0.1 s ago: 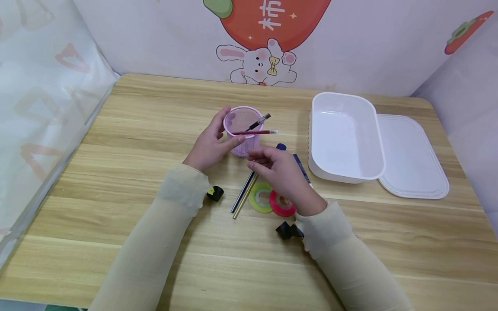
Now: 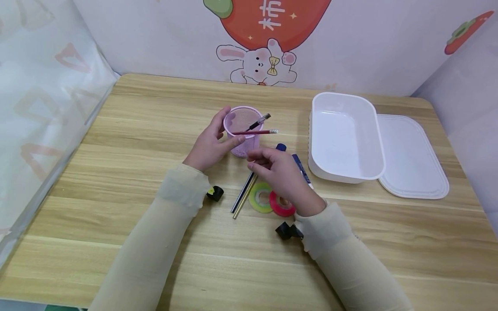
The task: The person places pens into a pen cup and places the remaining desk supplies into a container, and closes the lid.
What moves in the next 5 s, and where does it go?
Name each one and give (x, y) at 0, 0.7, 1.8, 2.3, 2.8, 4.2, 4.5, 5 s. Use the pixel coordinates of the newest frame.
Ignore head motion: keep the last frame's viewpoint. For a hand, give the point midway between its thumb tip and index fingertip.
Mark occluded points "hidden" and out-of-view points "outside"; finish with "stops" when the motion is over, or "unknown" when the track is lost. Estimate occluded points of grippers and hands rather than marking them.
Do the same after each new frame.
dark blue pencil: (247, 182) (247, 182) (244, 184) (244, 180) (240, 184) (237, 171) (237, 169) (241, 165)
right hand: (247, 162) (240, 174) (238, 180) (238, 183) (235, 189) (231, 173) (232, 171) (234, 168)

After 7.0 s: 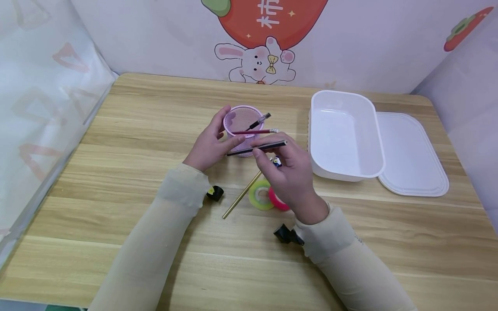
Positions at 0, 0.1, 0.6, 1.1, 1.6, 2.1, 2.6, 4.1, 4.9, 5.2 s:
dark blue pencil: (258, 148) (259, 148) (266, 144) (273, 139) (279, 135) (282, 132) (282, 132) (261, 138) (252, 135) (252, 136)
right hand: (254, 148) (255, 146) (265, 140) (275, 136) (282, 132) (285, 128) (283, 128) (260, 137) stops

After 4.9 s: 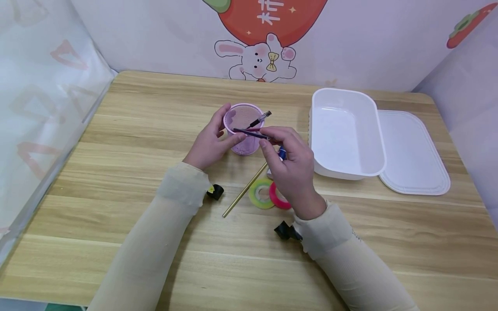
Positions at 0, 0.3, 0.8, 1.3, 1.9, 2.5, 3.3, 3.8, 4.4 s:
right hand: (262, 135) (262, 135) (260, 136) (255, 139) (249, 150) (245, 161) (242, 171) (241, 175) (239, 177)

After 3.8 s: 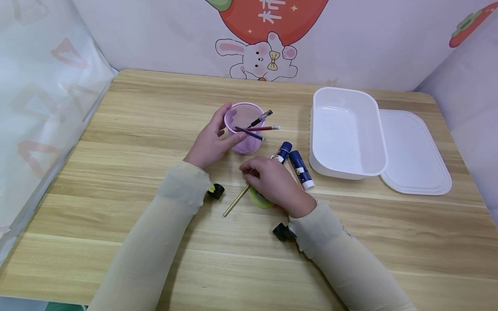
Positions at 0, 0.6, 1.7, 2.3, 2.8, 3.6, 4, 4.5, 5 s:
gold pencil: (249, 186) (248, 186) (244, 183) (242, 178) (244, 179) (247, 184) stops
right hand: (242, 174) (240, 177) (241, 175) (240, 176) (241, 177) (244, 190) (245, 189) stops

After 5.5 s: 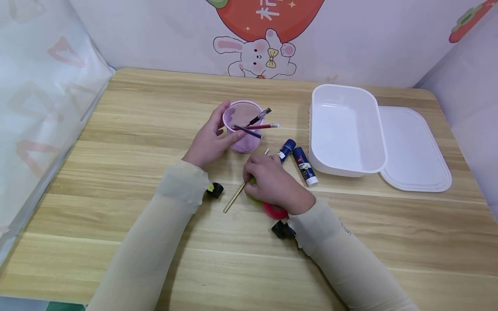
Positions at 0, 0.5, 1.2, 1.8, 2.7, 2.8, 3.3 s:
gold pencil: (247, 181) (243, 182) (237, 187) (233, 184) (233, 168) (232, 169) (241, 166)
right hand: (247, 187) (235, 192) (234, 189) (229, 188) (229, 170) (230, 170) (237, 166)

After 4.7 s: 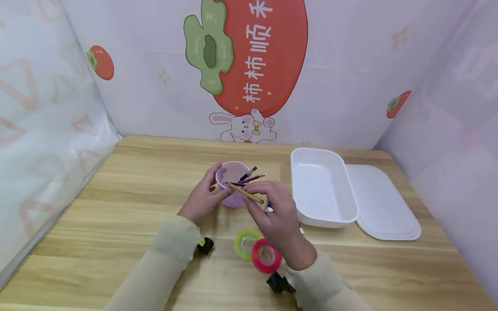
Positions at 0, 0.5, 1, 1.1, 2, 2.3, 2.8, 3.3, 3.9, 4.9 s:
right hand: (245, 196) (245, 194) (248, 190) (248, 190) (274, 175) (287, 170) (312, 161) (332, 159) (336, 164) (348, 169)

